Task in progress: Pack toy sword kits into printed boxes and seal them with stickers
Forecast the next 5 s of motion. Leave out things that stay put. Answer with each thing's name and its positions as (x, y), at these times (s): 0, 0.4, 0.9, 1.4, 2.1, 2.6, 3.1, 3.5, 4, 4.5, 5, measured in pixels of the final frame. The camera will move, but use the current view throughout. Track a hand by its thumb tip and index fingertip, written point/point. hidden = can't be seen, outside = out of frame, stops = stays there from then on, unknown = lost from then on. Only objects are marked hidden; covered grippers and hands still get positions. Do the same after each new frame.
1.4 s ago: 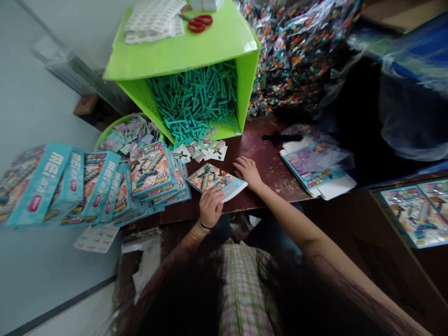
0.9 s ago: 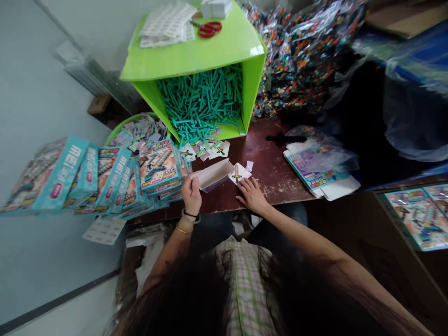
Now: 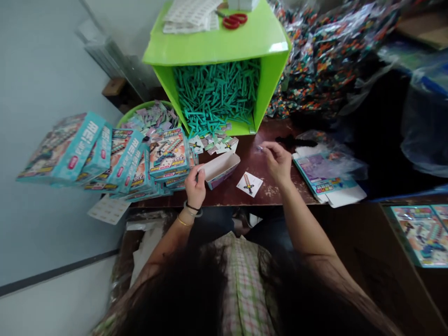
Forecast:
teal printed toy box: (219, 169) (222, 165) (230, 165) (236, 164) (229, 167) (228, 168) (228, 168) (228, 168) (228, 168) (228, 168) (229, 164)
white sword picture card: (249, 184) (250, 182) (263, 175) (281, 166) hidden hidden hidden hidden hidden hidden hidden
black sword baseplate: (295, 139) (295, 139) (295, 139) (295, 139) (283, 139) (255, 161) (241, 165) (238, 167) (235, 171) (266, 192) (259, 187)
bag of colorful bricks: hidden hidden hidden hidden hidden hidden (236, 157) (221, 160) (229, 167) (261, 189) (256, 192)
teal plastic tool: hidden hidden hidden hidden hidden hidden hidden hidden (223, 164) (257, 181) (256, 189)
left hand: (204, 166)/(207, 166) (205, 162)/(209, 163) (213, 165)/(215, 165) (219, 163)/(223, 162) (244, 181)/(243, 178) (241, 156)/(245, 155) (238, 157)/(237, 157) (222, 161)/(220, 159) (234, 160)/(229, 161) (270, 182)/(264, 183) (236, 174)/(239, 168)
right hand: (256, 151)/(248, 150) (244, 201)/(243, 189) (265, 183)/(267, 188) (296, 161)/(292, 163) (285, 145)/(285, 138) (282, 107)/(278, 109) (246, 159)/(244, 166) (236, 113)/(237, 120) (237, 175)/(233, 166) (268, 197)/(268, 187) (267, 197)/(262, 186)

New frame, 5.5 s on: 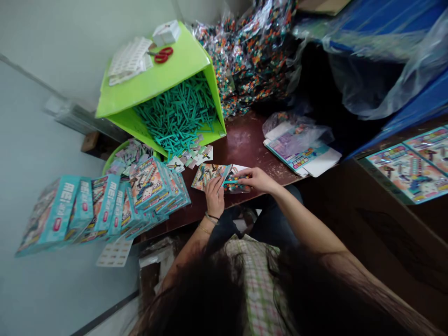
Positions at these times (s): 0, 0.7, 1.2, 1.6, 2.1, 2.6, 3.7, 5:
teal printed toy box: (212, 177) (212, 171) (215, 174) (215, 177) (213, 179) (219, 175) (174, 173) (171, 185)
left hand: (223, 186)/(226, 177) (201, 169)/(208, 170) (188, 171)/(202, 164) (206, 169)/(208, 163) (196, 175)/(204, 166) (216, 182)/(205, 174) (209, 197)/(211, 196) (201, 211)/(204, 210)
right hand: (238, 181)/(234, 177) (220, 181)/(217, 171) (224, 159)/(219, 162) (219, 164)/(209, 162) (214, 169)/(209, 167) (219, 184)/(214, 166) (176, 175)/(177, 165) (178, 185)/(170, 181)

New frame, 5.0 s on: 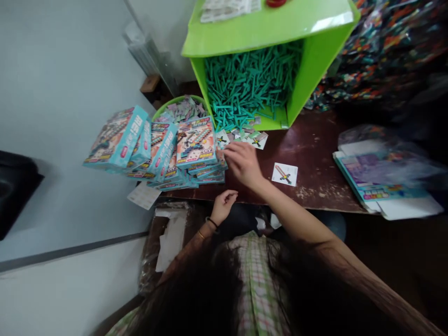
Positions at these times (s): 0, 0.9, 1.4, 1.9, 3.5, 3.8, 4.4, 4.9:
teal printed toy box: hidden (387, 188) hidden hidden (384, 196) (313, 208) (273, 197) (264, 212)
left hand: (236, 195)/(238, 194) (304, 215)/(307, 215) (302, 214)/(305, 214) (289, 210)/(292, 210) (229, 171)/(228, 172) (285, 195)/(282, 189) (267, 194)/(265, 181) (261, 197)/(255, 183)
right hand: (229, 160)/(222, 153) (384, 209)/(414, 219) unknown

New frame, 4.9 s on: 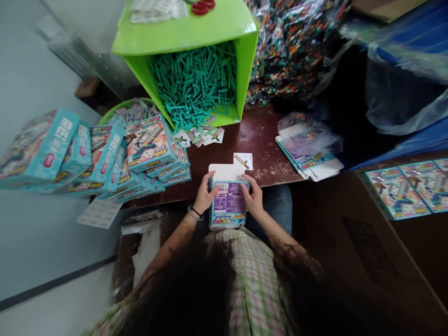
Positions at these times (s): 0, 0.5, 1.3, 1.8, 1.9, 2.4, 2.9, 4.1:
teal printed toy box: (228, 199) (225, 207) (222, 211) (215, 177) (214, 171) (210, 164) (217, 171) (219, 170)
white sword picture card: (243, 161) (243, 161) (243, 161) (243, 161) (242, 160) (260, 171) (263, 158) hidden
left hand: (221, 184)/(216, 174) (219, 185)/(223, 183) (220, 194)/(219, 196) (223, 202)/(221, 187) (228, 216)/(227, 194) (218, 192)/(219, 185) (212, 180)/(215, 181) (204, 167)/(207, 172)
right hand: (241, 183)/(239, 176) (230, 185)/(227, 184) (229, 198)/(221, 195) (228, 168)/(227, 162) (234, 164)/(233, 160) (257, 183)/(251, 179) (271, 157)/(268, 158) (215, 126)/(218, 132)

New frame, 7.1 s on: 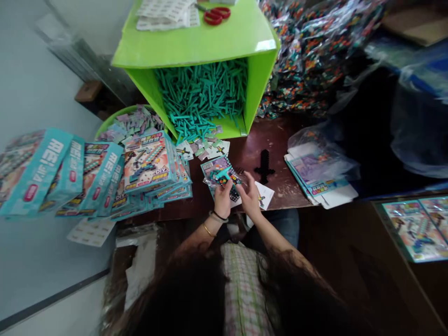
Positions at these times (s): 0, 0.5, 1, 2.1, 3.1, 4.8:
teal printed toy box: (219, 177) (223, 180) (216, 179) (226, 190) (229, 174) hidden
black sword baseplate: (234, 188) (275, 203) (249, 190) hidden hidden hidden
bag of colorful bricks: (223, 176) (266, 209) (245, 201) hidden hidden hidden
teal plastic tool: (223, 174) (270, 202) (246, 193) hidden hidden hidden
left hand: (230, 177)/(228, 176) (234, 209)/(237, 198) (224, 192)/(229, 188) (217, 175)/(214, 170) (213, 164)/(216, 157) unknown
right hand: (236, 183)/(239, 170) (275, 212)/(272, 199) (251, 200)/(250, 192) (240, 194)/(234, 190) (245, 159)/(237, 158) (246, 202)/(253, 186)

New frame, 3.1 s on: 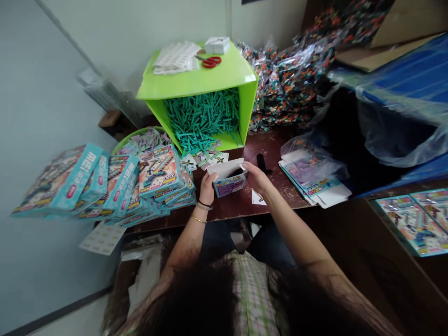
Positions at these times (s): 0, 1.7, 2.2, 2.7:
teal printed toy box: (229, 178) hidden (231, 201) (222, 210)
stack of sword picture cards: (258, 197) (260, 191) (264, 170) (264, 170)
right hand: (241, 163)/(235, 163) (247, 206)/(252, 191) (258, 188)/(248, 187) (252, 204)/(230, 194)

